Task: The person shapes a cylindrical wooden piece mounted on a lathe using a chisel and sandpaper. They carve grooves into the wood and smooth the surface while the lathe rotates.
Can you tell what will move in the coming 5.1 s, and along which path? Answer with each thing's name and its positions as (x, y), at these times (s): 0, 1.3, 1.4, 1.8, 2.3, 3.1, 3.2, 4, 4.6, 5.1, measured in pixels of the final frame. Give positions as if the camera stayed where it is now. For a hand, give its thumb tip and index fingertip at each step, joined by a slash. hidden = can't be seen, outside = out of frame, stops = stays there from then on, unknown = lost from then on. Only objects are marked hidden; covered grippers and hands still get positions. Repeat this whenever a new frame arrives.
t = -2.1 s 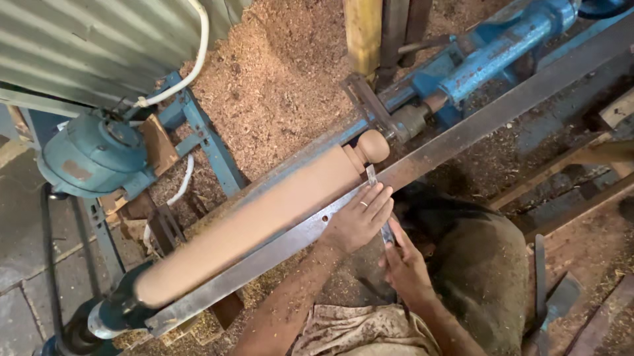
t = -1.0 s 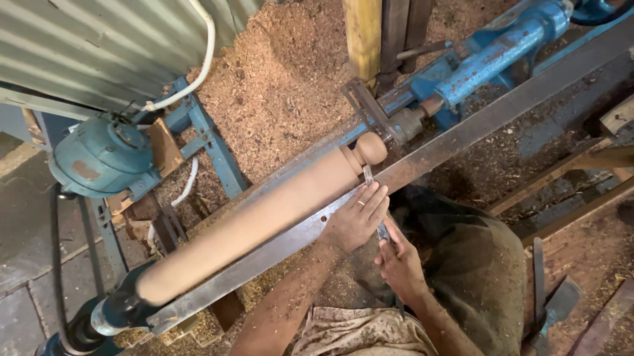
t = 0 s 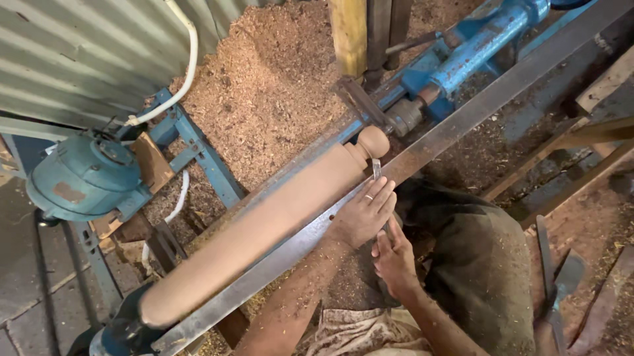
long flat steel chisel: (383, 227) (415, 226) (416, 225) (422, 220) (428, 218) (443, 206) (447, 203) (434, 204) (431, 207) (430, 208)
left hand: (385, 216)/(393, 193) (396, 211)/(409, 189) (396, 211)/(411, 188) (397, 210)/(414, 186) (398, 209)/(417, 186) (407, 204)/(427, 181) (408, 205)/(427, 181) (401, 211)/(411, 186) stops
right hand: (378, 234)/(383, 211) (414, 230)/(407, 209) (417, 230)/(410, 209) (423, 227)/(413, 206) (430, 224)/(419, 205) (447, 212)/(432, 194) (451, 208)/(434, 192) (438, 210)/(424, 192) stops

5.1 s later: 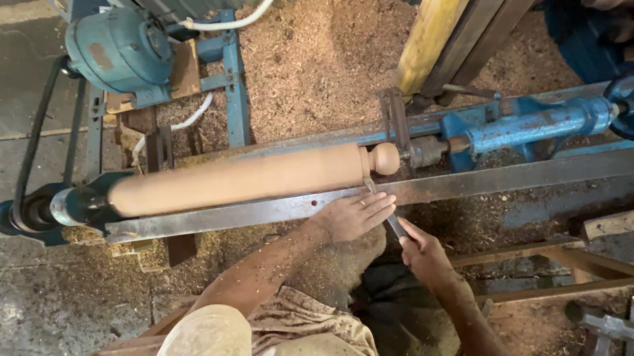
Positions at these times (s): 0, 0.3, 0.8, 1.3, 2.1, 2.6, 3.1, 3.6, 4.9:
long flat steel chisel: (399, 233) (402, 233) (415, 239) (506, 293) (378, 258) (383, 253) (384, 243) (387, 240) outside
left hand: (372, 221)/(392, 205) (373, 221)/(393, 204) (376, 230)/(402, 207) (451, 303)/(445, 290) (368, 223)/(383, 211) (371, 219)/(384, 203) (372, 215)/(384, 200) (373, 213)/(386, 198) (343, 263)/(352, 246)
right hand: (401, 241)/(397, 218) (403, 239)/(398, 217) (412, 239)/(407, 217) (451, 282)/(446, 272) (382, 281)/(378, 267) (384, 279)/(389, 253) (385, 277)/(389, 252) (385, 272)/(389, 248) (424, 344)/outside

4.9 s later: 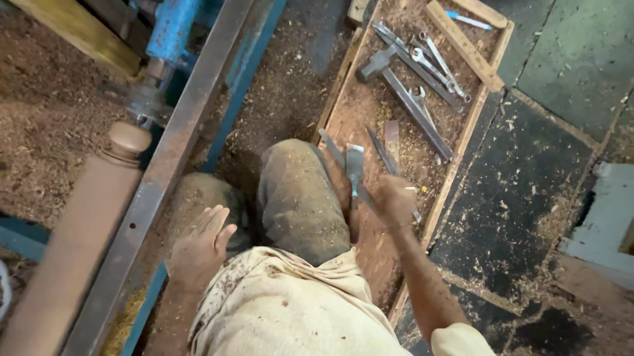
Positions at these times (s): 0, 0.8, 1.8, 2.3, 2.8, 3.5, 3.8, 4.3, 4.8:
long flat steel chisel: (393, 174) (374, 138) stops
red sandpaper strip: (392, 143) (392, 153) (166, 140) (160, 153) (159, 160) (151, 170) (148, 171) (154, 171) (154, 179)
left hand: (233, 226)/(226, 208) (242, 206)/(232, 186) (159, 135)/(156, 99) (174, 153)/(178, 140) (176, 160)/(171, 146) (167, 150)/(165, 142) (165, 144)/(161, 140) (161, 143)/(159, 140) (158, 142)/(156, 145)
right hand: (366, 188)/(383, 191) (398, 157)/(404, 156) (201, 139)/(206, 140) (174, 154)/(181, 160) (167, 159)/(171, 156) (163, 159)/(172, 159) (165, 158)/(176, 158) (167, 159)/(179, 159) (173, 162)/(179, 159)

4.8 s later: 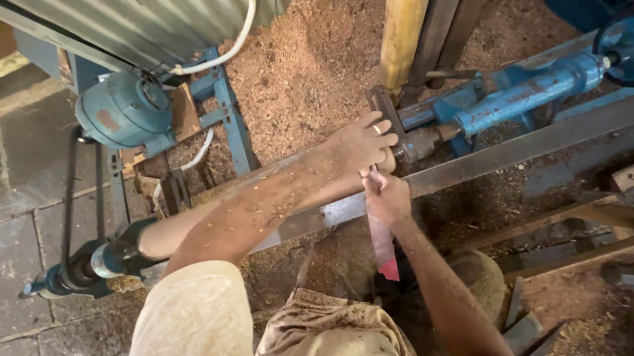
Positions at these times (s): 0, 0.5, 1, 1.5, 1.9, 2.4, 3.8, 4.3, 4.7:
red sandpaper strip: (379, 223) (386, 221) (375, 222) (376, 223) (376, 224) (378, 227) (379, 210) (366, 212) (361, 209)
left hand: (375, 160)/(370, 159) (370, 155)/(368, 156) (366, 171)/(359, 164) (364, 178)/(355, 173) (368, 171)/(365, 164) (367, 170)/(362, 165) (373, 149)/(369, 147) (370, 151)/(367, 147) (370, 145)/(370, 137)
right hand: (364, 176)/(367, 175) (375, 180)/(372, 165) (372, 182)/(367, 167) (370, 187)/(367, 171) (374, 181)/(370, 168) (373, 184)/(367, 170) (372, 165)/(372, 164) stops

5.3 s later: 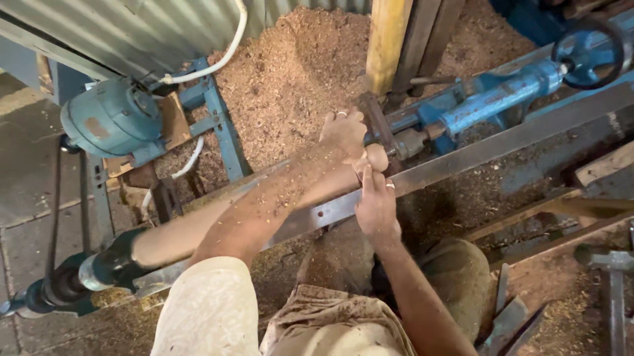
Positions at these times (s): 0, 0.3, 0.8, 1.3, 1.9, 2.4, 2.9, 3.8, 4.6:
red sandpaper strip: (363, 170) (361, 170) (388, 193) (379, 192) (387, 194) (393, 193) (399, 191) (386, 160) (401, 185)
left hand: (359, 149)/(357, 136) (360, 151)/(358, 138) (375, 159)/(372, 142) (363, 162)/(367, 148) (379, 146)/(381, 138) (381, 151)/(383, 137) (388, 151)/(380, 145) (387, 146)/(386, 133) (385, 138)/(372, 139)
right hand: (364, 191)/(367, 163) (365, 188)/(366, 162) (385, 171)/(386, 165) (371, 170)/(382, 176) (384, 167)/(393, 175) (386, 166)/(392, 175) (392, 168)/(388, 151) (380, 180)/(398, 153) (393, 162)/(391, 150)

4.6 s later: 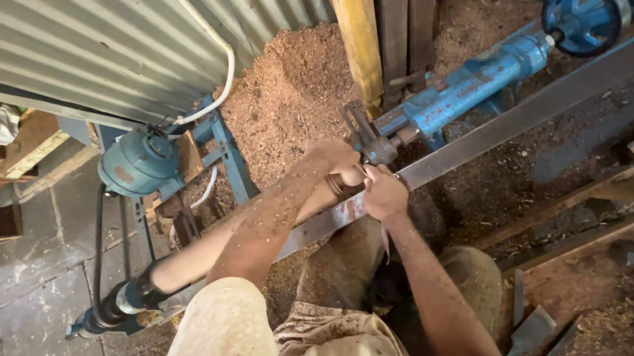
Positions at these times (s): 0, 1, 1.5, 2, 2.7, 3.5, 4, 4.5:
red sandpaper strip: (376, 203) (357, 172) (352, 169) (354, 172) (385, 213) (371, 215) (375, 216) (375, 208)
left hand: (353, 157)/(345, 157) (353, 155)/(351, 148) (350, 157)/(352, 143) (350, 164)/(353, 146) (366, 162)/(362, 160) (351, 173)/(358, 159) (354, 175)/(363, 154) (359, 166)/(363, 151)
right hand: (366, 180)/(364, 167) (362, 183)/(362, 162) (349, 196)/(360, 164) (353, 193)/(359, 167) (370, 178)/(369, 170) (360, 184)/(372, 189) (367, 184)/(376, 190) (369, 177)/(376, 185)

